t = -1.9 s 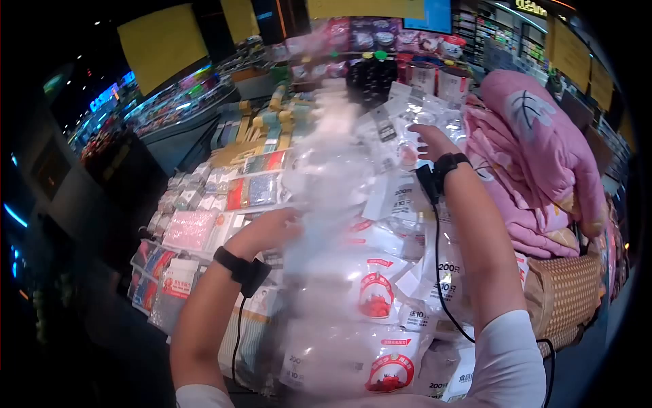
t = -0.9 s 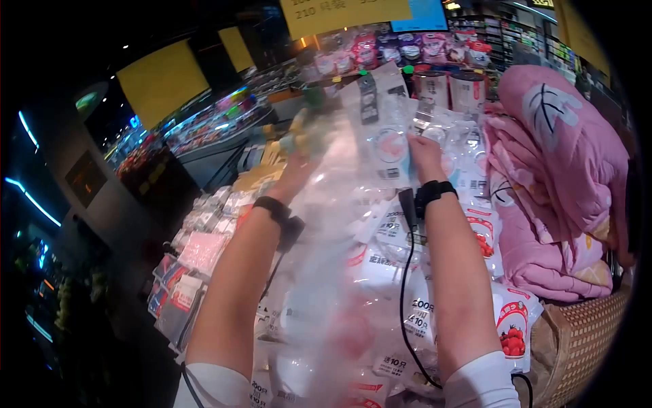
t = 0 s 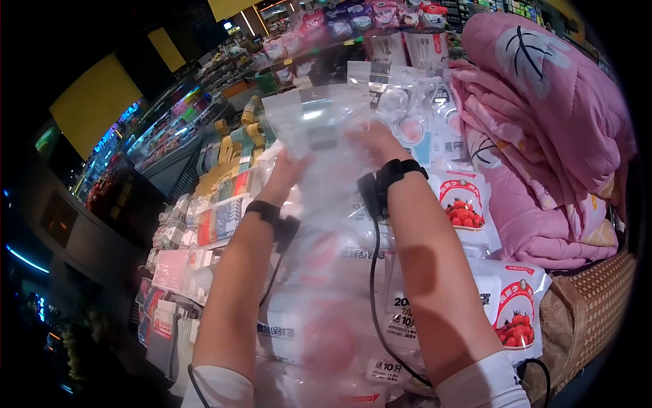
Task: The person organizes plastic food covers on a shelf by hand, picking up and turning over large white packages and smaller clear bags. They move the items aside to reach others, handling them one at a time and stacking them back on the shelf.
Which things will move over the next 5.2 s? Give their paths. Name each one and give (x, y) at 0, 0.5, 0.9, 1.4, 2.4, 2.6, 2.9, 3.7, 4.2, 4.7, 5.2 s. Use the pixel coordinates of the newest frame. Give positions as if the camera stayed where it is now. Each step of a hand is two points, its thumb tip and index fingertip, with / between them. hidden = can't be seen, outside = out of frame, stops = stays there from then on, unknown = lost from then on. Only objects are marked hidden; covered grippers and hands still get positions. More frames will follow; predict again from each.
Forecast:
clear bag of food covers with black label: (322, 138) (297, 109) (308, 128) (315, 143) (280, 128) (275, 135) (269, 150) (264, 147) (306, 155) (311, 157) (313, 142)
left hand: (309, 157)/(304, 147) (286, 128)/(277, 127) (302, 149)/(287, 143) (308, 175)/(303, 169) (252, 150)/(243, 135) (270, 181)/(260, 173) (268, 177)/(257, 171) (261, 175)/(255, 165) (287, 181)/(290, 184) (289, 188)/(292, 185) (292, 175)/(296, 164)
right hand: (344, 131)/(349, 131) (314, 143)/(313, 126) (338, 131)/(353, 130) (338, 167)/(348, 167) (298, 162)/(320, 127) (304, 200)/(314, 166) (300, 203)/(311, 181) (304, 170)/(323, 152) (312, 165)/(329, 152) (338, 165)/(348, 152) (326, 162)/(345, 140)

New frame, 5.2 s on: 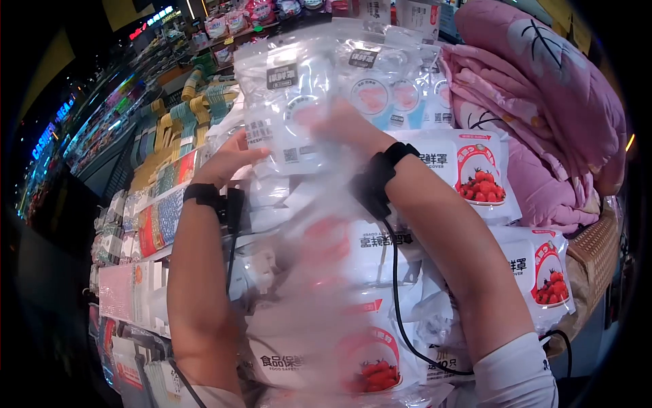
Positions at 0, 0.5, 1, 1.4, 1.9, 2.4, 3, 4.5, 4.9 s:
clear bag of food covers with black label: (290, 104) (375, 73) (343, 82) (267, 79) (255, 95) (218, 97) (252, 89) (221, 109) (219, 108)
clear bag of food covers with black label: (365, 80) (365, 80) (365, 80) (366, 80) (364, 78) (351, 61) (317, 86) (293, 83) (291, 87)
left hand: (265, 146)/(266, 133) (346, 110)/(333, 111) (338, 112)/(322, 105) (257, 116)/(250, 112) (230, 146)/(219, 127) (216, 153)/(208, 137) (243, 141)/(234, 128) (225, 151)/(202, 129) (248, 125)/(228, 103)
right hand: (309, 129)/(327, 104) (398, 94)/(400, 99) (356, 117)/(378, 104) (369, 90)/(375, 92) (369, 100)/(371, 101) (368, 76)/(378, 71) (347, 96)/(348, 87) (320, 107)/(337, 74) (307, 119)/(340, 91)

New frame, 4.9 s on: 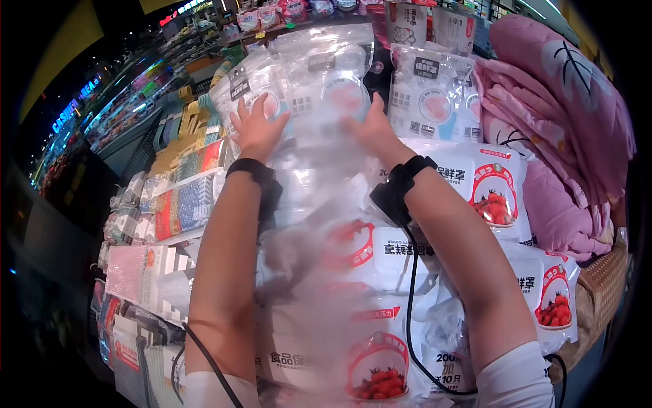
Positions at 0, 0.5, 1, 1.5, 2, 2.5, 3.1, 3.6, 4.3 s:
clear bag of food covers with black label: (253, 100) (255, 109) (274, 107) stops
clear bag of food covers with black label: (326, 87) (329, 84) (330, 76) (328, 84) (334, 84) (334, 85) (338, 75) (339, 84) (339, 84)
clear bag of food covers with black label: (426, 94) (426, 94) (426, 94) (426, 94) (426, 94) (417, 93) (431, 70) (412, 89) (403, 87)
left hand: (280, 120)/(261, 96) (283, 139)/(272, 127) (292, 150)/(292, 147) (318, 141)/(296, 116) (330, 137)/(302, 92) (328, 134)/(300, 91) (353, 93)/(346, 58) (396, 134)/(391, 102) (384, 107)/(376, 89)
right hand: (341, 120)/(375, 96) (346, 126)/(361, 119) (351, 113)/(357, 108) (355, 122)/(373, 102) (343, 135)/(376, 109) (426, 100)/(433, 105) (468, 78)/(456, 81) (424, 100)/(439, 104) (417, 101)/(434, 88)

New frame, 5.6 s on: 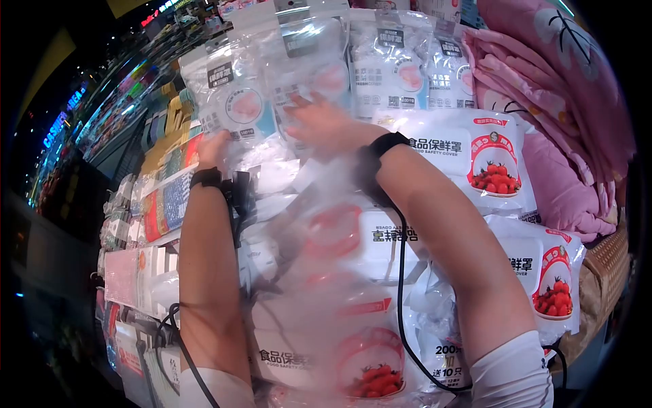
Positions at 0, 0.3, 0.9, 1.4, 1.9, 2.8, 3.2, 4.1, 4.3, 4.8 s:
clear bag of food covers with black label: (230, 96) (231, 96) (236, 96) (238, 94) (235, 95) (232, 104) (226, 102) (242, 100) (244, 99) (237, 92)
clear bag of food covers with black label: (308, 66) (300, 65) (301, 72) (304, 78) (304, 78) (304, 78) (304, 78) (340, 122) (344, 121) (350, 119)
left hand: (229, 135)/(227, 132) (224, 135)/(220, 129) (234, 138)/(227, 126) (238, 129)/(227, 127) (252, 141)/(246, 147) (237, 150)/(228, 149) (241, 148)/(229, 142) (244, 143)/(234, 137) (235, 129)/(229, 128) (270, 149)/(291, 109)
right hand: (290, 140)/(283, 115) (282, 136)/(283, 106) (267, 117)/(280, 104) (260, 152)/(260, 136) (262, 159)/(264, 137) (253, 156)/(264, 139) (254, 151)/(264, 135) (253, 163)/(269, 151) (254, 157)/(267, 143) (267, 153)/(276, 141)

